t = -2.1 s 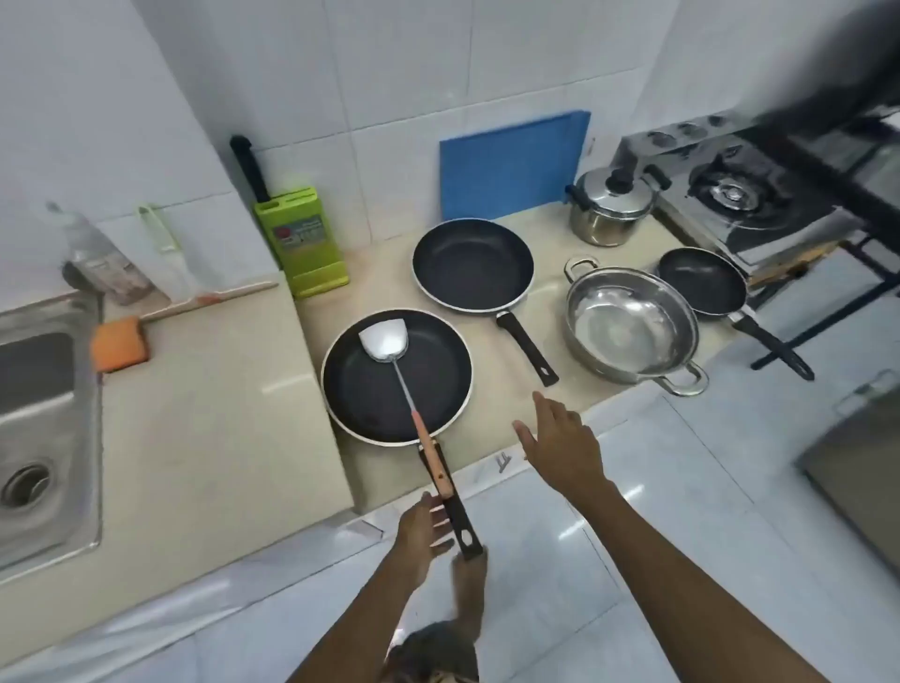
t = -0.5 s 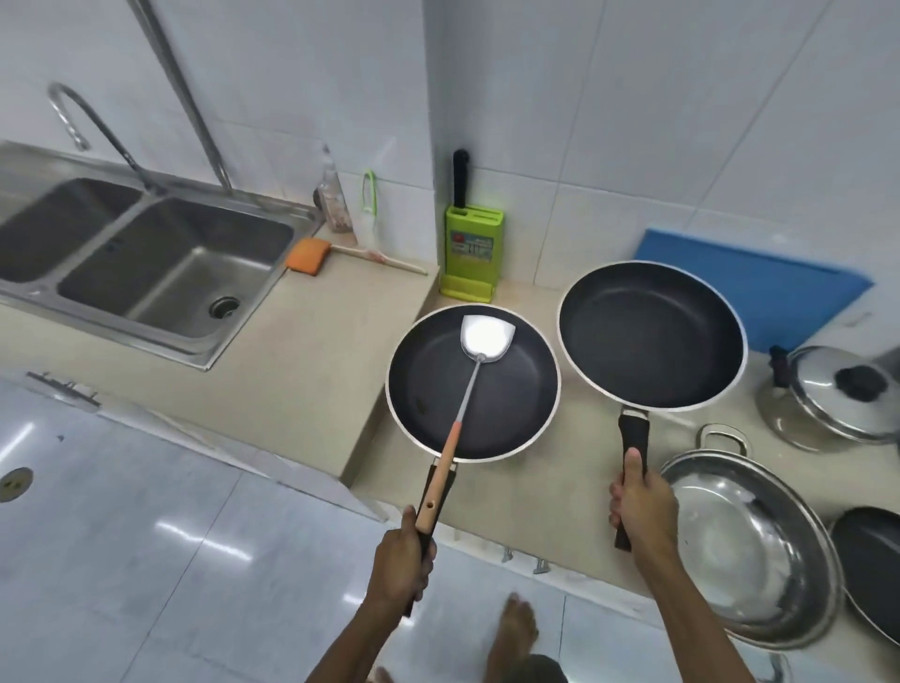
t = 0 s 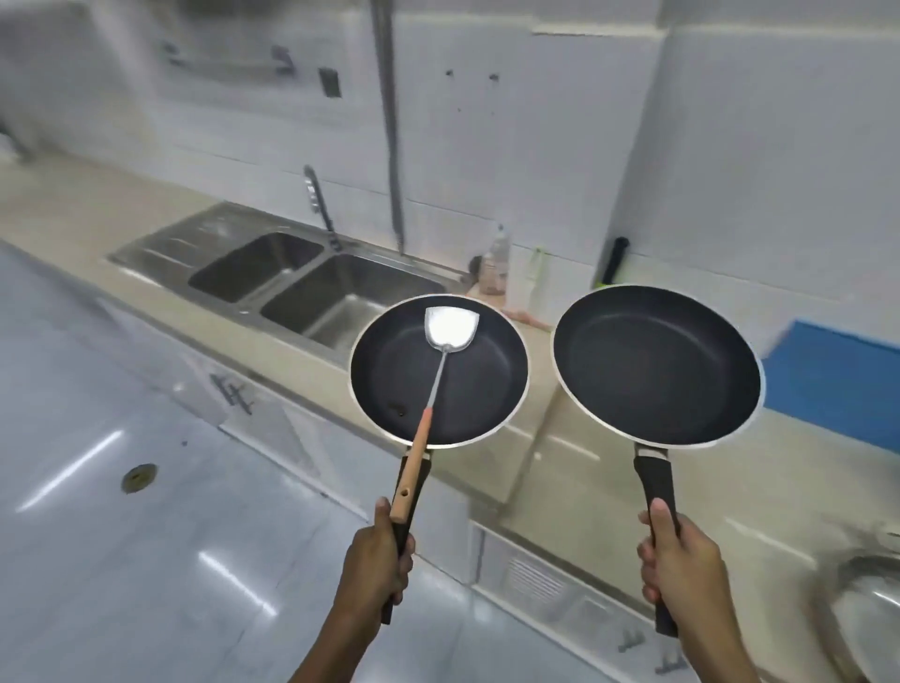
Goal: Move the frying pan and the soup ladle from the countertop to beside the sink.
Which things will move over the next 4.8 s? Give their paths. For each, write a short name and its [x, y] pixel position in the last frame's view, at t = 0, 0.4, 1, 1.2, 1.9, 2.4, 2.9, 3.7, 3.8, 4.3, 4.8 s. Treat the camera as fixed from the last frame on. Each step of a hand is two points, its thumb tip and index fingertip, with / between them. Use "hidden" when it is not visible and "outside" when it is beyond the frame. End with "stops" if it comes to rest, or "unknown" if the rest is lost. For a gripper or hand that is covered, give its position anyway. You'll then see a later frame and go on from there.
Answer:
large black frying pan: [439, 372] [148, 356] outside outside outside outside [49, 143] [73, 137] [75, 137] [64, 130] [52, 133]
metal spatula with wooden handle: [429, 404] [152, 390] outside outside outside outside [45, 152] [66, 144] [66, 143] [56, 136] [46, 140]
medium black frying pan: [657, 366] [360, 317] [97, 242] [41, 232] outside [48, 158] [78, 151] [106, 149] [107, 149] [101, 147] [91, 149]
left hand: [381, 499]/[410, 555] [133, 495]/[177, 532] outside outside outside outside [53, 199]/[42, 213] [72, 200]/[56, 213] [73, 200]/[57, 213] [70, 194]/[57, 208] [65, 192]/[58, 205]
right hand: [655, 504]/[636, 531] [396, 424]/[390, 433] [148, 315]/[147, 317] [93, 298]/[84, 300] [26, 240]/[24, 239] [62, 213]/[66, 214] [84, 209]/[91, 208] [106, 212]/[116, 211] [106, 211]/[118, 213] [101, 206]/[114, 212] [100, 204]/[103, 212]

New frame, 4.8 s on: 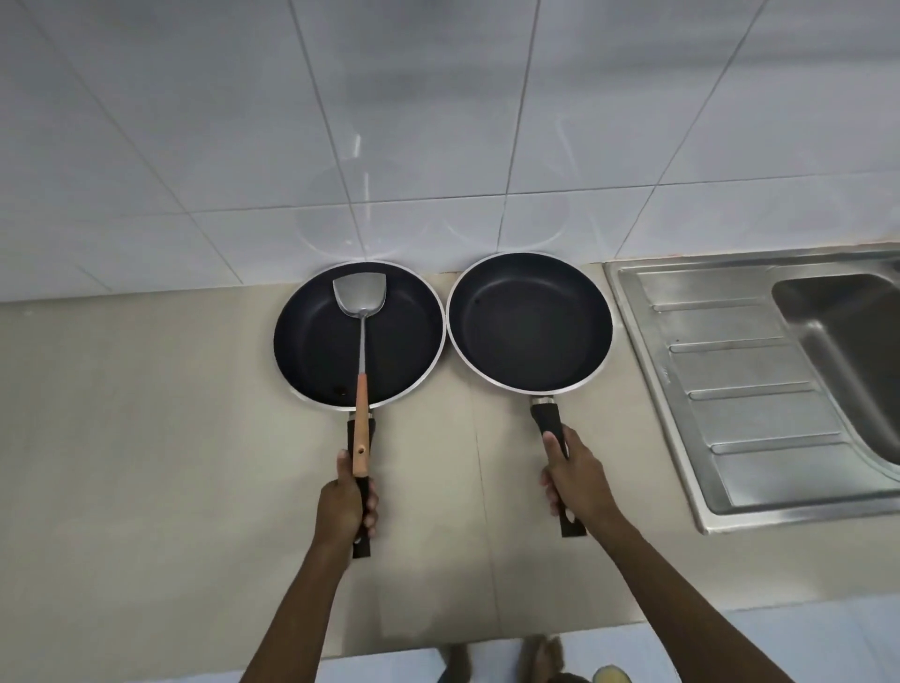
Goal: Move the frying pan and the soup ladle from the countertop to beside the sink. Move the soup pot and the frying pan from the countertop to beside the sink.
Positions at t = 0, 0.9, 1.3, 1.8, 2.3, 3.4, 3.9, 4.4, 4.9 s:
large black frying pan: [359, 335] [389, 334] stops
metal spatula with wooden handle: [361, 369] [439, 356] stops
left hand: [341, 452]/[373, 496] outside outside outside outside outside outside outside outside
right hand: [547, 434]/[547, 446] outside outside outside outside outside outside outside outside

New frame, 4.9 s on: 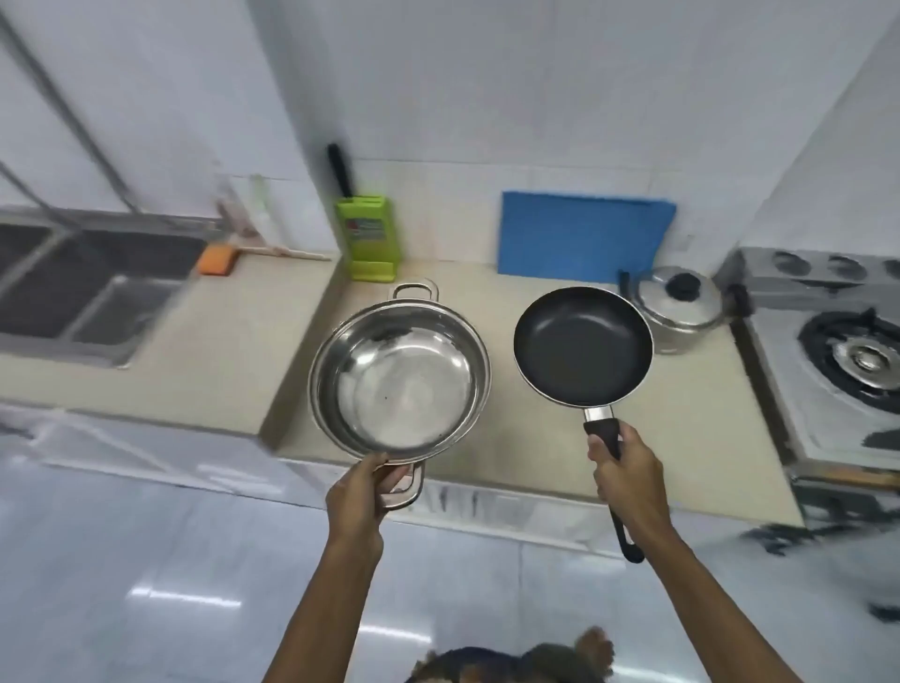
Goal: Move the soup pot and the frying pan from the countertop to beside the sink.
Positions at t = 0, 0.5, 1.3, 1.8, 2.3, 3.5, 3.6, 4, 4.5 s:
open steel soup pot: [399, 380] outside outside outside outside outside outside outside outside
small black frying pan: [582, 346] [166, 336] outside outside outside outside outside outside outside
left hand: [393, 457]/[392, 452] outside outside outside outside outside outside outside outside
right hand: [596, 440]/[595, 435] [200, 413]/[198, 416] outside outside outside outside outside outside outside

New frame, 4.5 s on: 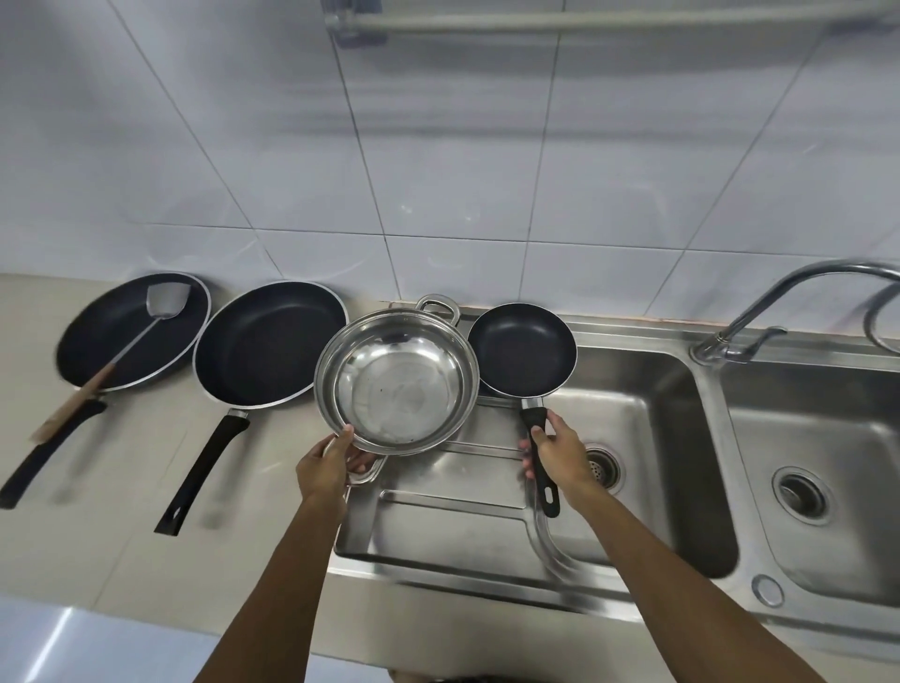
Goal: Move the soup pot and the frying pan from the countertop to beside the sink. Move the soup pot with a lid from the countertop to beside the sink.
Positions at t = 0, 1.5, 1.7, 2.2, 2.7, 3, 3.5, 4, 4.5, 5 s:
left hand: [355, 430]/[356, 434] [448, 590]/[427, 567] outside/[509, 647] outside unknown
right hand: [538, 429]/[531, 421] [578, 603]/[578, 577] outside/[632, 671] outside unknown

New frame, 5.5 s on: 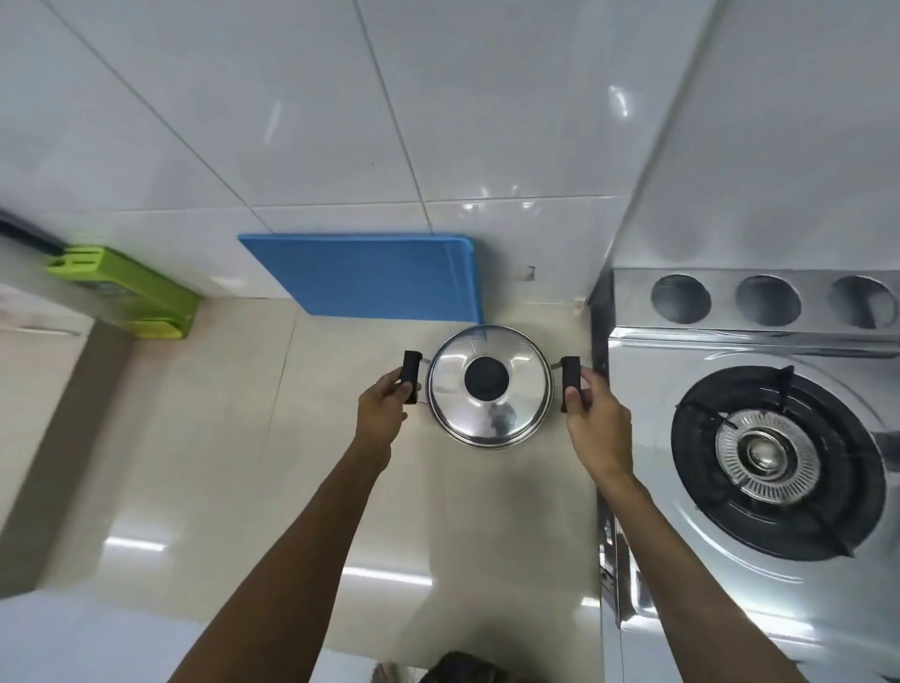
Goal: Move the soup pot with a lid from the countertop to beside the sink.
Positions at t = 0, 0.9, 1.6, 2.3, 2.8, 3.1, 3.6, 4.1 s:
steel pot with lid: [488, 386] outside outside outside outside outside outside outside
left hand: [407, 387]/[410, 373] outside outside outside outside outside outside outside
right hand: [571, 393]/[576, 373] outside outside outside outside outside outside outside

